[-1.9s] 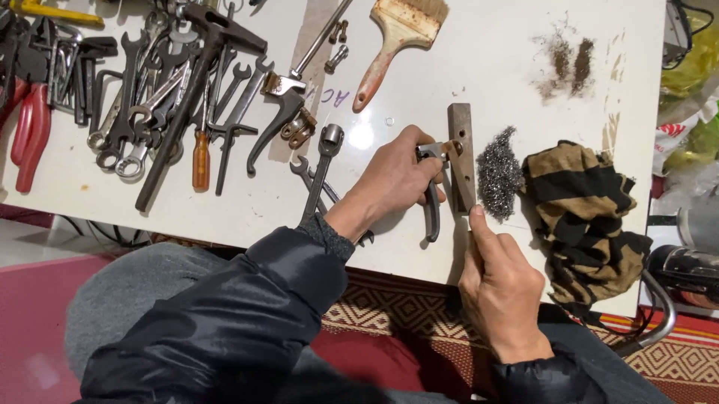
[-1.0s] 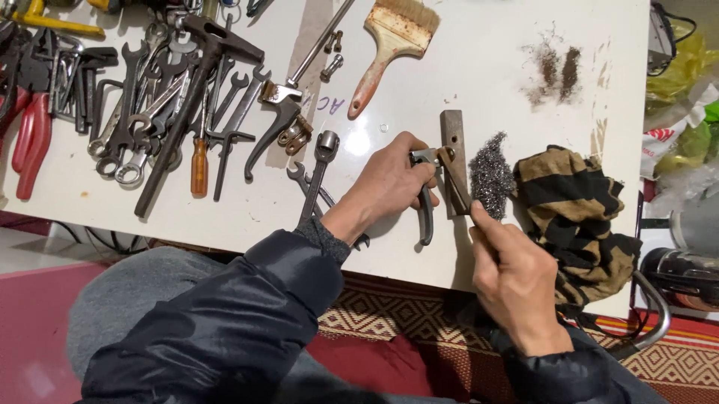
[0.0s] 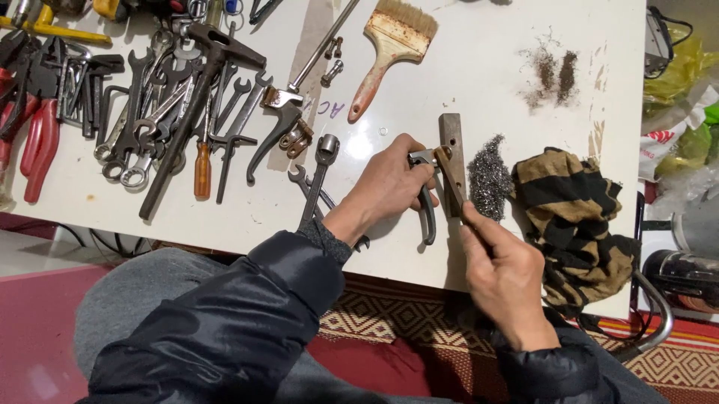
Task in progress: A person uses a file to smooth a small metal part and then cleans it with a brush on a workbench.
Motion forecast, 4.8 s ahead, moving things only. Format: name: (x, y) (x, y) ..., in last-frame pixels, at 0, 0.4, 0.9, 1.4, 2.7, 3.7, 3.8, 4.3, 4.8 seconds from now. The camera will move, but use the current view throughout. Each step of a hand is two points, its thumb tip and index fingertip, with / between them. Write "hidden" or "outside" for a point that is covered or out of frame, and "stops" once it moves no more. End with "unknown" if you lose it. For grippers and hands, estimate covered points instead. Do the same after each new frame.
metal brake lever with black handle and rusty bracket: (425, 193) (425, 192) (422, 193) (423, 191) (397, 199) (406, 206) stops
flat metal file: (452, 185) (453, 186) (486, 189) (473, 193) (427, 213) (422, 205) stops
left hand: (430, 170)/(426, 155) (431, 164)/(429, 161) (429, 165)/(425, 156) (434, 164)/(426, 148) (396, 177)/(388, 144) (402, 204)/(397, 166) stops
right hand: (465, 231)/(463, 211) (464, 236)/(464, 208) (499, 234)/(503, 205) (486, 240)/(491, 213) (444, 254)/(446, 229) (444, 253)/(446, 222) (447, 250)/(446, 220) (450, 251)/(448, 223) (450, 245)/(447, 218)

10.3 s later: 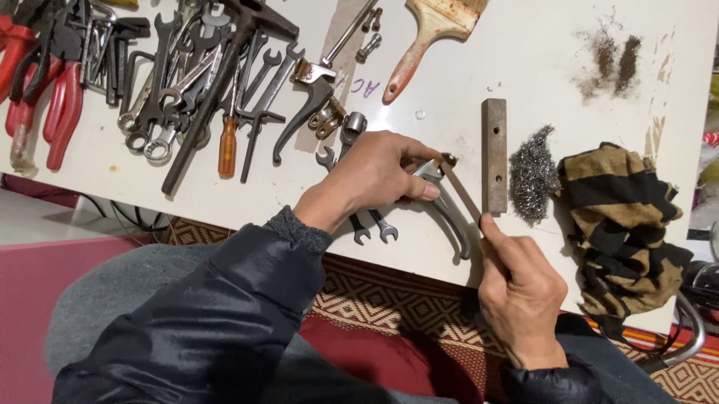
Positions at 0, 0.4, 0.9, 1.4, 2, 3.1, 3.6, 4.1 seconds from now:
right hand: (489, 241)/(486, 219) (490, 247)/(487, 225) (488, 251)/(489, 227) (494, 241)/(494, 220) (498, 241)/(493, 220) (502, 235)/(494, 212) (502, 231)/(492, 218) (500, 251)/(497, 227)

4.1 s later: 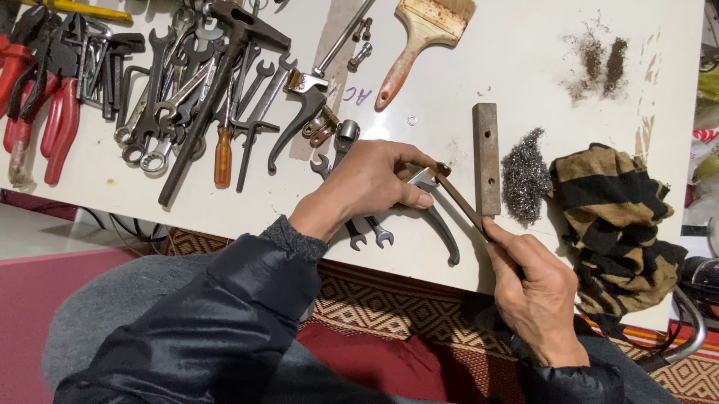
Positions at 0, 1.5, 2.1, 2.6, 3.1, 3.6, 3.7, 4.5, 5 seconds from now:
flat metal file: (462, 203) (459, 203) (447, 193) stops
right hand: (492, 247)/(488, 224) (479, 241)/(474, 205) (465, 231)/(461, 205) (463, 231)/(461, 207) (464, 233)/(460, 208) (462, 226)/(458, 204) (462, 226)/(458, 204) (466, 225)/(462, 208) (464, 215)/(458, 205)

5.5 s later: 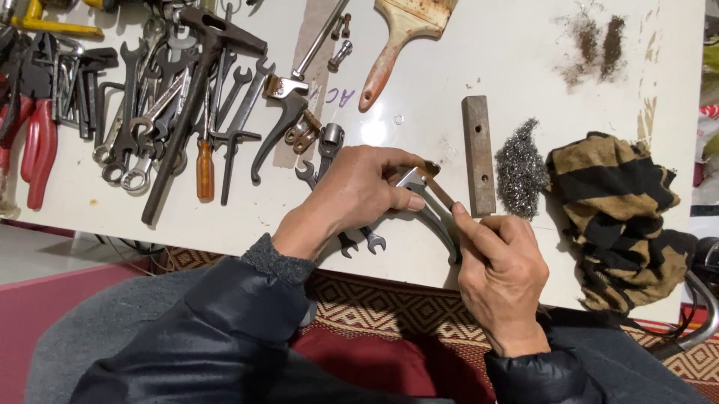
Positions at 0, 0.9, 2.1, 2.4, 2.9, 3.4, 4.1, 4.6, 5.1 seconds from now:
metal brake lever with black handle and rusty bracket: (427, 212) (427, 211) (424, 211) (426, 209) (418, 210) (420, 206) (418, 207) stops
flat metal file: (440, 194) (441, 198) (443, 192) (458, 195) (444, 187) (452, 186) (446, 189) (444, 188) (439, 185)
left hand: (426, 204)/(418, 165) (422, 206)/(415, 165) (423, 199)/(417, 163) (424, 195)/(416, 163) (418, 186)/(415, 163) (415, 181)/(421, 166) stops
right hand: (466, 223)/(454, 212) (467, 222)/(452, 212) (464, 225)/(454, 212) (471, 222)/(472, 204) (465, 218)/(460, 208) (477, 218)/(469, 209) (475, 221)/(462, 213) (469, 219)/(460, 212) (467, 215)/(455, 207)

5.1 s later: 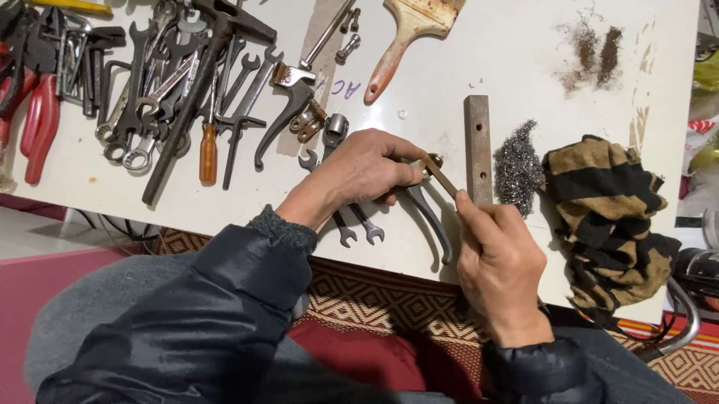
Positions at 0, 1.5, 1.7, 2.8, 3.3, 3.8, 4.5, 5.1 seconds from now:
left hand: (416, 174)/(422, 157) (425, 174)/(434, 171) (421, 175)/(432, 170) (424, 178)/(430, 176) stops

